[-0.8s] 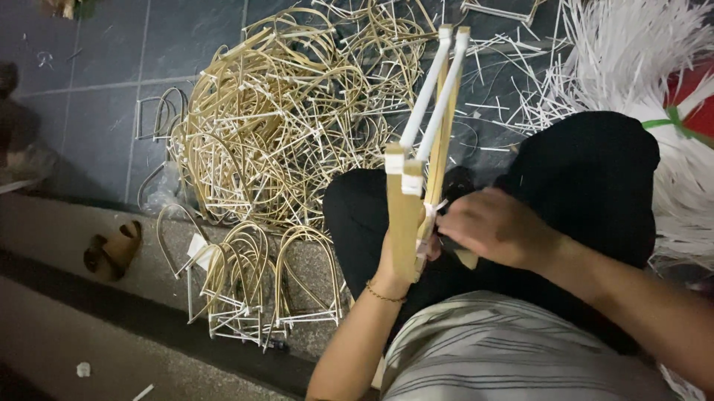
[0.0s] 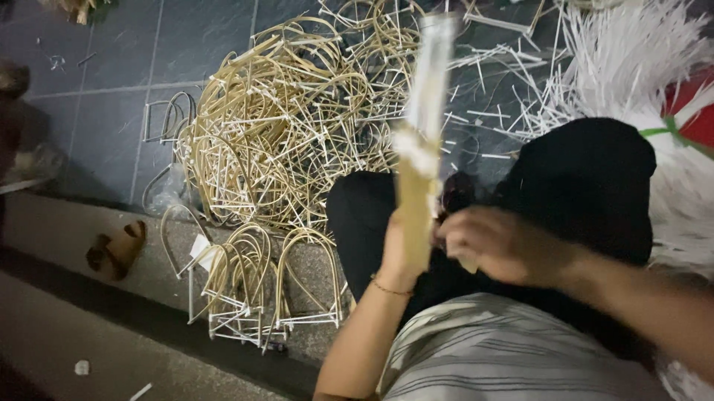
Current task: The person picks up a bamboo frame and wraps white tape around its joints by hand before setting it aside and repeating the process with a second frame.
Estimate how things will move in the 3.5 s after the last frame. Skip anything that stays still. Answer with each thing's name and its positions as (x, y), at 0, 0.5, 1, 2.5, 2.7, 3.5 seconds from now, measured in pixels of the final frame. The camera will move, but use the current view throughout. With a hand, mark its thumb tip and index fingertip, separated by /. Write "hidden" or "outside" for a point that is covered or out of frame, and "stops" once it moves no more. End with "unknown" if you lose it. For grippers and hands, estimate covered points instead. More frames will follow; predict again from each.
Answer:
arched bamboo frame with white crossbars: (422, 150) (429, 154) (413, 148) (380, 165) (378, 178) (399, 151)
left hand: (420, 206)/(432, 204) (431, 203)/(447, 209) (422, 199)/(440, 196) (443, 207)/(445, 206) (447, 206)/(449, 208) (455, 204)/(463, 212)
right hand: (458, 248)/(449, 239) (459, 227)/(445, 223) (461, 242)/(446, 218) unknown

